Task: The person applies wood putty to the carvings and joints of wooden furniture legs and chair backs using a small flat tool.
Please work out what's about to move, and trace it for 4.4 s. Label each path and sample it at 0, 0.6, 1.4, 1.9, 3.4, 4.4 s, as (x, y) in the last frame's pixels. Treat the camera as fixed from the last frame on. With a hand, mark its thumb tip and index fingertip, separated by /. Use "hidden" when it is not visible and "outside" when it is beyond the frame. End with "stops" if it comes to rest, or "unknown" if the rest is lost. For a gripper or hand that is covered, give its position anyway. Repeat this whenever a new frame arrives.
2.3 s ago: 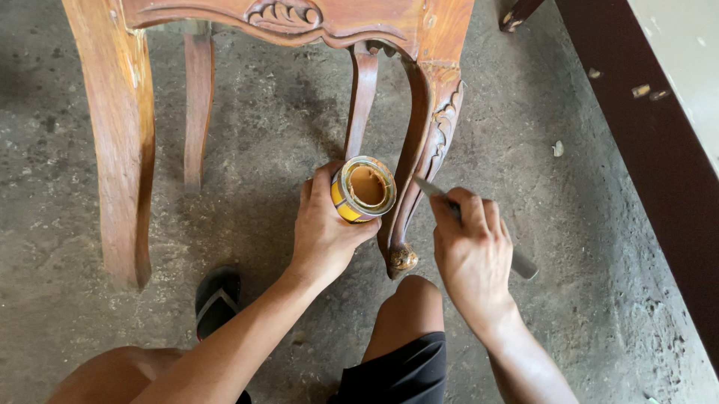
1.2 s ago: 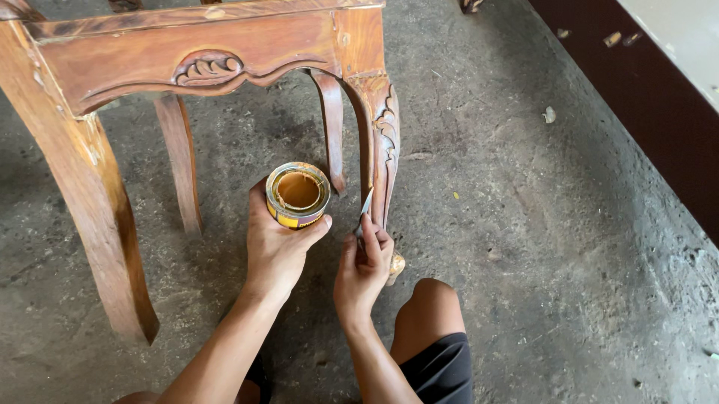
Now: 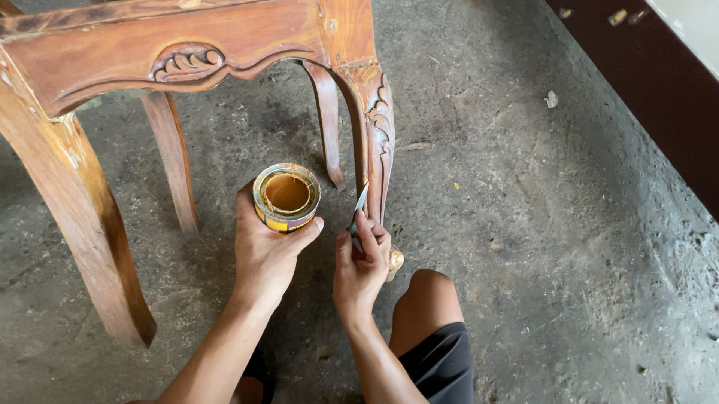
flat metal putty knife with black grip: (354, 222) (365, 230) (358, 213) (361, 216) (368, 217) (375, 218)
right hand: (344, 234)/(356, 212) (359, 243)/(368, 222) (347, 224)/(357, 200) (351, 225)/(362, 200) (367, 227)/(373, 204) (373, 224)/(375, 201)

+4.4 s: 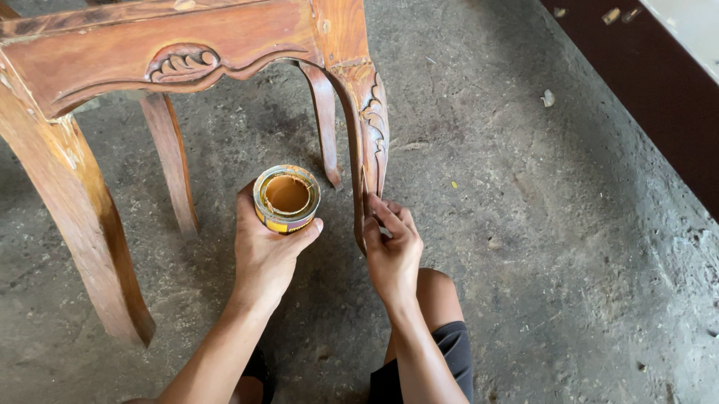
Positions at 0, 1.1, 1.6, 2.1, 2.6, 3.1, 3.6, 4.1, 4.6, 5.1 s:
small open yellow can of wood putty: (285, 199) (279, 197) (274, 196) (269, 196) (259, 197) (260, 203) (260, 221) (277, 238) (269, 251) (266, 258)
flat metal putty knife with black grip: (374, 214) (336, 224) (339, 223) (337, 212) (325, 211) (325, 233) (340, 269) (347, 239) (349, 242) (346, 248)
left hand: (320, 220)/(276, 179) (314, 219)/(270, 179) (310, 219)/(266, 179) (306, 219)/(262, 183) (297, 219)/(256, 184) (301, 222)/(255, 189) (299, 242)/(256, 211) (303, 253)/(272, 221) (294, 265)/(265, 235) (291, 272)/(266, 247)
right hand: (372, 220)/(374, 198) (325, 227)/(340, 205) (329, 225)/(346, 204) (327, 216)/(343, 195) (340, 206)/(336, 204) (335, 232)/(332, 229) (344, 273)/(352, 251) (330, 246)/(363, 226) (337, 245)/(376, 231) (329, 257)/(361, 234)

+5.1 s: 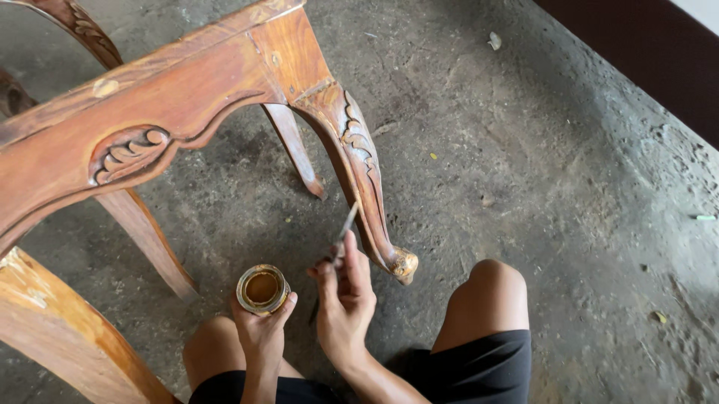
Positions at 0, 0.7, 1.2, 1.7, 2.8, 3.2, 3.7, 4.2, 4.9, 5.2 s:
small open yellow can of wood putty: (262, 290) (281, 297) (282, 299) (290, 300) (332, 279) (329, 288) (316, 309) (340, 302) (345, 309) (337, 315)
flat metal putty knife with black grip: (337, 252) (366, 231) (388, 247) (401, 220) (395, 273) (399, 281) (389, 311) (417, 311) (425, 294) (412, 235)
left hand: (292, 294)/(257, 279) (310, 302)/(278, 285) (312, 303)/(270, 285) (316, 304)/(277, 283) (354, 288)/(308, 258) (353, 297)/(309, 267) (345, 323)/(294, 285) (358, 311)/(321, 275) (363, 319)/(325, 282) (356, 326)/(318, 289)
right hand: (323, 268)/(347, 234) (368, 248)/(364, 221) (384, 254)/(374, 229) (402, 230)/(388, 212) (401, 284)/(384, 266) (405, 295)/(377, 283) (377, 312)/(376, 307) (415, 318)/(403, 293) (421, 304)/(412, 290) (411, 243)/(396, 232)

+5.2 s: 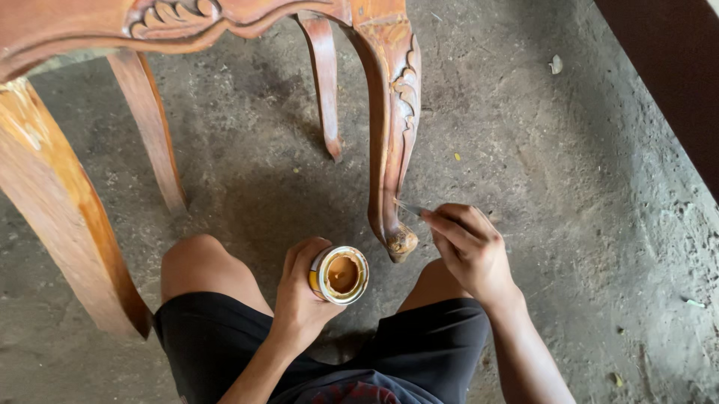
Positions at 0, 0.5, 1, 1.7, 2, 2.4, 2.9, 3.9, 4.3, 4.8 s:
small open yellow can of wood putty: (338, 275) (325, 280) (325, 281) (241, 292) (189, 312) (121, 285) (270, 271) (332, 321) (323, 306) (327, 311)
flat metal putty knife with black grip: (440, 221) (441, 206) (440, 207) (413, 245) (378, 270) (341, 307) (372, 313) (462, 334) (465, 282) (461, 266)
left hand: (352, 291)/(327, 244) (339, 296)/(313, 251) (339, 299)/(313, 252) (280, 307)/(241, 272) (240, 318)/(210, 294) (196, 285)/(115, 261) (294, 287)/(262, 248) (333, 346)/(328, 295) (330, 332)/(320, 283) (331, 333)/(325, 284)
right hand: (436, 229)/(427, 213) (426, 212)/(419, 198) (425, 209)/(416, 194) (405, 243)/(407, 226) (366, 273)/(366, 255) (334, 308)/(328, 292) (368, 312)/(363, 297) (457, 339)/(452, 322) (457, 285)/(448, 266) (452, 269)/(443, 252)

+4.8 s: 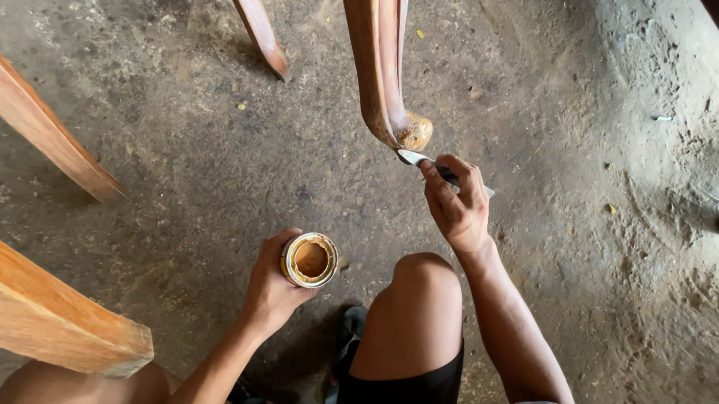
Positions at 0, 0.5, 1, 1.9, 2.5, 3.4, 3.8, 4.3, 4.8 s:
small open yellow can of wood putty: (309, 260) (310, 256) (310, 255) (310, 254) (318, 257) (312, 260) (293, 260) (195, 280) (106, 324)
flat metal putty knife with black grip: (444, 172) (436, 178) (440, 177) (455, 198) (437, 187) (443, 193) (395, 225) (323, 243) (297, 245)
left hand: (320, 281)/(297, 233) (323, 278)/(303, 232) (323, 276)/(301, 229) (322, 278)/(298, 228) (331, 284)/(301, 230) (325, 288)/(299, 234) (308, 283)/(280, 235) (230, 295)/(179, 255) (164, 332)/(100, 297)
right hand: (433, 178)/(423, 161) (425, 180)/(415, 160) (426, 180)/(413, 156) (436, 194)/(426, 167) (418, 181)/(404, 156) (438, 189)/(431, 167) (395, 232)/(390, 205) (314, 253)/(312, 229) (301, 251)/(296, 232)

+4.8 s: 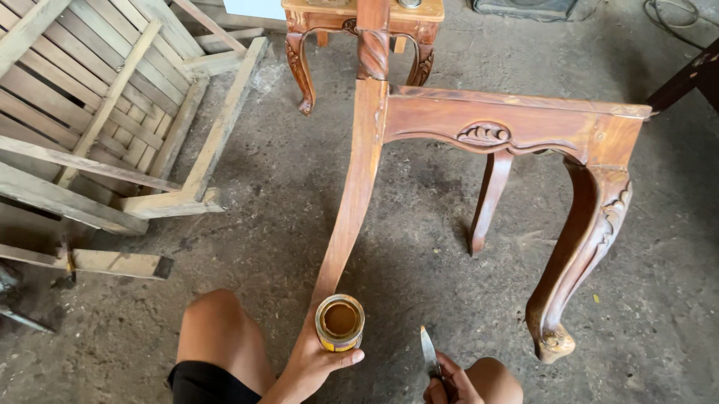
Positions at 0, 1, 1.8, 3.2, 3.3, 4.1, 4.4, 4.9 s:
small open yellow can of wood putty: (339, 323) (305, 289) (304, 287) (299, 283) stops
flat metal putty knife with black grip: (437, 371) (376, 320) (382, 301) (396, 284) (394, 288) (392, 285) (384, 280) (393, 271)
left hand: (362, 354)/(345, 306) (321, 305)/(295, 264) (323, 305)/(298, 265) (317, 300)/(297, 264) stops
right hand: (437, 379)/(442, 360) (377, 326)/(369, 304) (375, 307)/(371, 290) (388, 290)/(377, 271) (385, 294)/(374, 275) (389, 288)/(377, 269) (376, 284)/(363, 269) (390, 277)/(379, 259)

